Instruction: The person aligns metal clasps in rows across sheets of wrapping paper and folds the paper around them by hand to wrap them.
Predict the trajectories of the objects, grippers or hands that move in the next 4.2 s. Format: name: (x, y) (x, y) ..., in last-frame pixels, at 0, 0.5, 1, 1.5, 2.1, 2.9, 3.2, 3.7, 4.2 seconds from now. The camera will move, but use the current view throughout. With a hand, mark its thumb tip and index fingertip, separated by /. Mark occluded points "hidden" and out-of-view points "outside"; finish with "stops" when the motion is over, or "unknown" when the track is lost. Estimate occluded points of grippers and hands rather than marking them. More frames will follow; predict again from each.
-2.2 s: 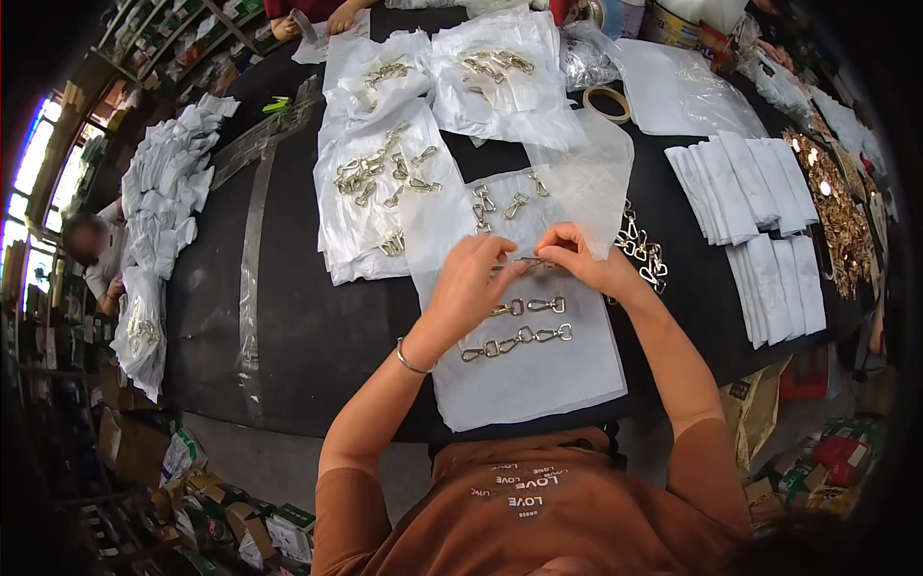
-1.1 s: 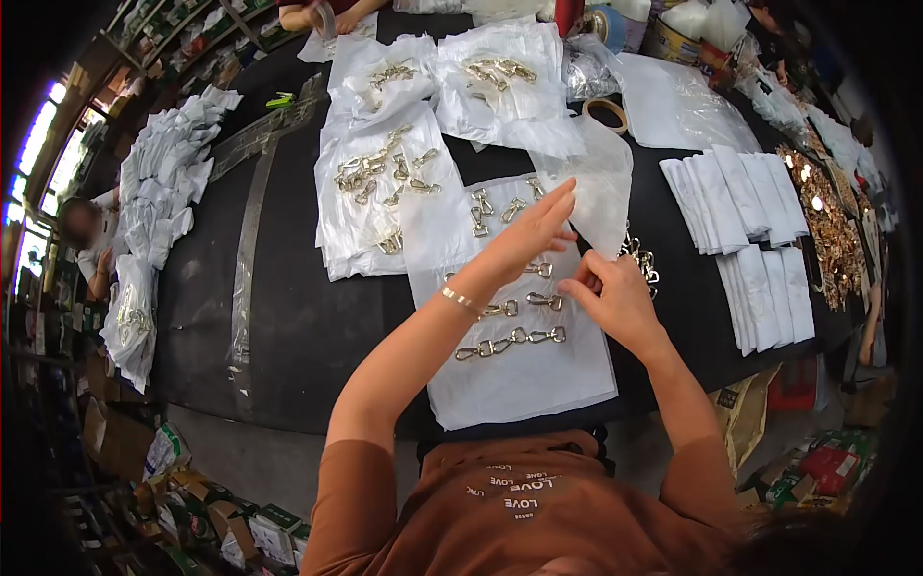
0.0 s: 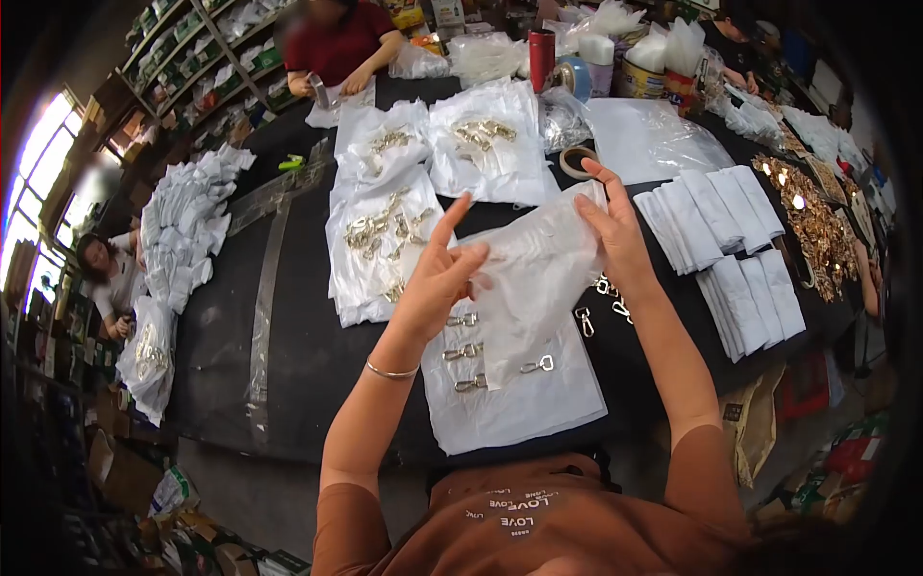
translucent wrapping paper sheet: (537, 281) (506, 347) (506, 369) stops
metal swivel clasp: (499, 256) (499, 256) (499, 256) (498, 247) (523, 318) stops
metal swivel clasp: (517, 236) (517, 236) (517, 236) (517, 236) (517, 236) (519, 232) (486, 315) (491, 327) (491, 327)
metal swivel clasp: (470, 269) (470, 269) (470, 269) (470, 269) (470, 269) (470, 265) (454, 314) (455, 336) (455, 336)
left hand: (476, 261)/(489, 242) (452, 391)/(449, 338) (454, 402)/(447, 353) (517, 385)/(510, 335) (517, 386)/(509, 334) (462, 273)/(458, 271) (439, 311)/(443, 304) (394, 430)/(439, 410) (353, 450)/(410, 456)
right hand: (579, 200)/(579, 167) (567, 320)/(554, 283) (560, 297)/(552, 281) (505, 252)/(520, 252) (536, 318)/(540, 318) (527, 239)/(533, 237) (505, 308)/(505, 305) (494, 409)/(498, 423) (561, 399)/(557, 408)

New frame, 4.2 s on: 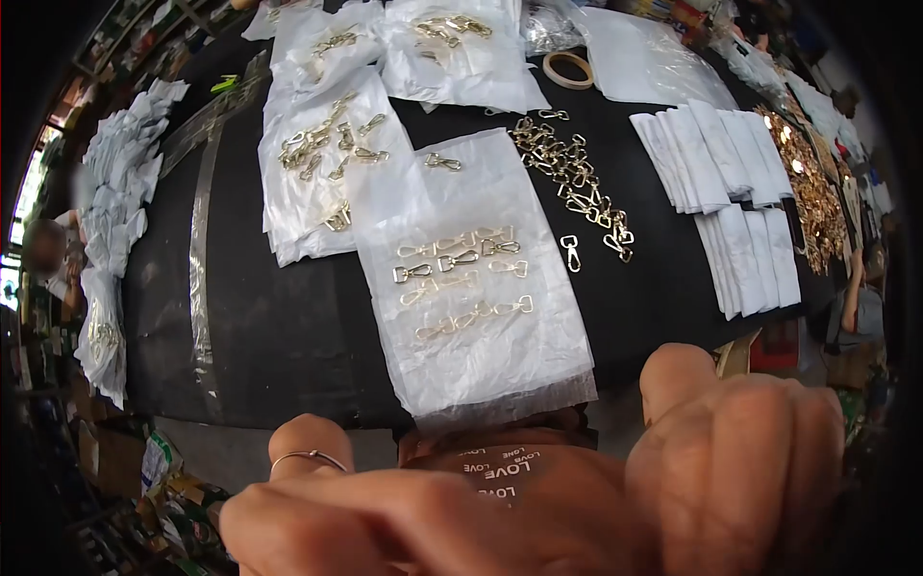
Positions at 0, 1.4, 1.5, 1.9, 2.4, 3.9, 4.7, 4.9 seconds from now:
metal swivel clasp: (443, 161) (443, 161) (446, 166) (437, 165) (411, 253) hidden hidden hidden
metal swivel clasp: (570, 253) (572, 254) (571, 249) (572, 232) (469, 296) stops
left hand: outside (435, 160)/(435, 158) (438, 157)/(436, 153) (425, 167)/(423, 163) (405, 261)/(408, 258) (474, 353)/(472, 289) (498, 298)/(510, 253) (564, 214)/(567, 201)
right hand: (572, 409)/(566, 422) (582, 253)/(586, 250) (583, 257)/(591, 258) (576, 248)/(582, 245) (512, 272)/(510, 269) (544, 295)/(549, 289) (582, 264)/(583, 260) (619, 258)/(616, 252)

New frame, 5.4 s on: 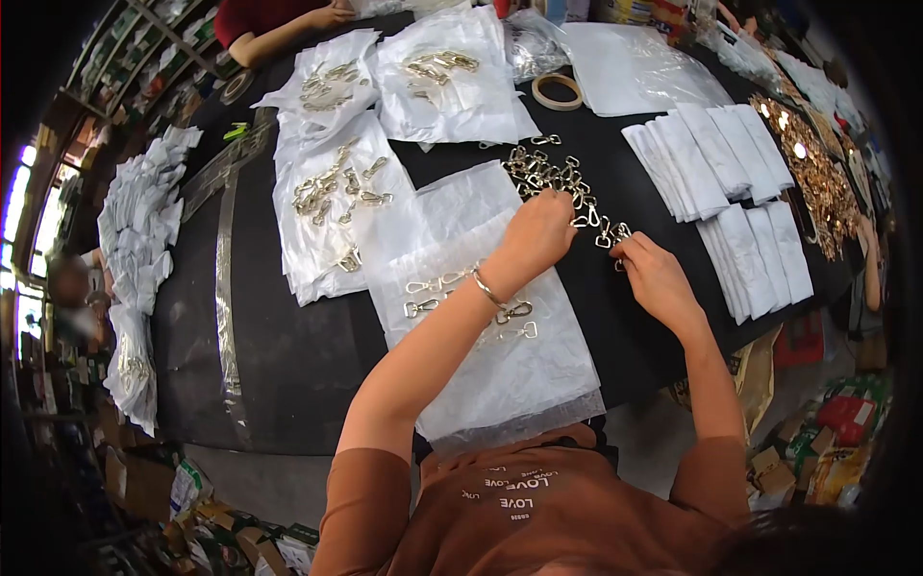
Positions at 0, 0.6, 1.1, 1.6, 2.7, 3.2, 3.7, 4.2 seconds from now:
translucent wrapping paper sheet: (487, 340) (487, 340) (487, 340) (487, 340) (487, 340) (487, 340) (478, 309) (471, 297)
white wrapping paper sheet: (476, 291) (476, 291) (476, 291) (476, 291) (476, 291) (476, 291) (469, 272) (464, 266)
metal swivel clasp: (573, 209) (530, 252) (445, 378) (445, 375) (447, 371) (445, 372) hidden hidden
metal swivel clasp: (620, 259) (599, 255) (557, 271) (565, 274) (484, 358) (484, 358) hidden hidden
metal swivel clasp: hidden hidden (621, 239) (621, 239) (631, 241) (524, 348) hidden hidden
left hand: (565, 223)/(559, 218) (512, 254)/(517, 249) (430, 384)/(434, 378) (429, 379)/(435, 374) (442, 384)/(442, 371) (410, 403)/(409, 383) (425, 397)/(421, 374) (430, 386)/(437, 354)
right hand: (623, 264)/(617, 259) (614, 254)/(615, 250) (560, 278)/(561, 276) (581, 291)/(582, 283) (644, 235)/(641, 235) (544, 344)/(545, 346) (572, 343)/(576, 339) (562, 315)/(565, 300)

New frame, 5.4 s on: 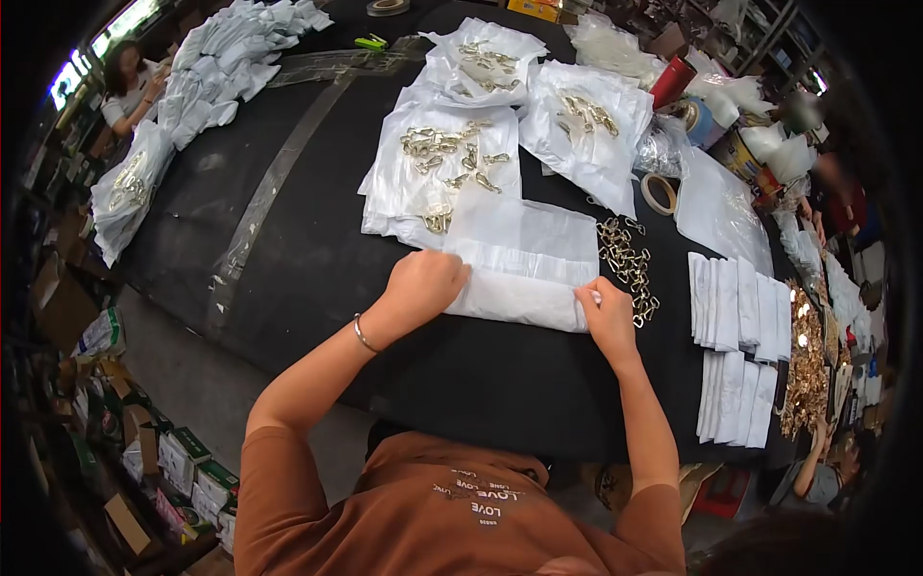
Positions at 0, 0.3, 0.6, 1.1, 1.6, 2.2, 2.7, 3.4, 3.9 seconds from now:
translucent wrapping paper sheet: (516, 288) (519, 338) (522, 336) (503, 315) (517, 315) (522, 307) (528, 286) (531, 293) (601, 329)
white wrapping paper sheet: (522, 262) (520, 304) (522, 304) (505, 308) (517, 311) (520, 301) (524, 279) (529, 293) (598, 329)
left hand: (458, 268)/(439, 277) (487, 344)/(491, 323) (538, 387)/(562, 357) (481, 273)/(474, 226) (457, 370)/(452, 354) (483, 366)/(487, 343) (500, 296)/(515, 273) (511, 291)/(503, 270) (476, 268)/(484, 252)
right hand: (582, 292)/(586, 300) (594, 331)/(601, 341) (589, 377)/(599, 383) (521, 385)/(533, 333) (481, 311)/(477, 279) (539, 370)/(548, 334) (550, 279)/(565, 267) (535, 290)/(555, 275) (601, 327)/(612, 327)

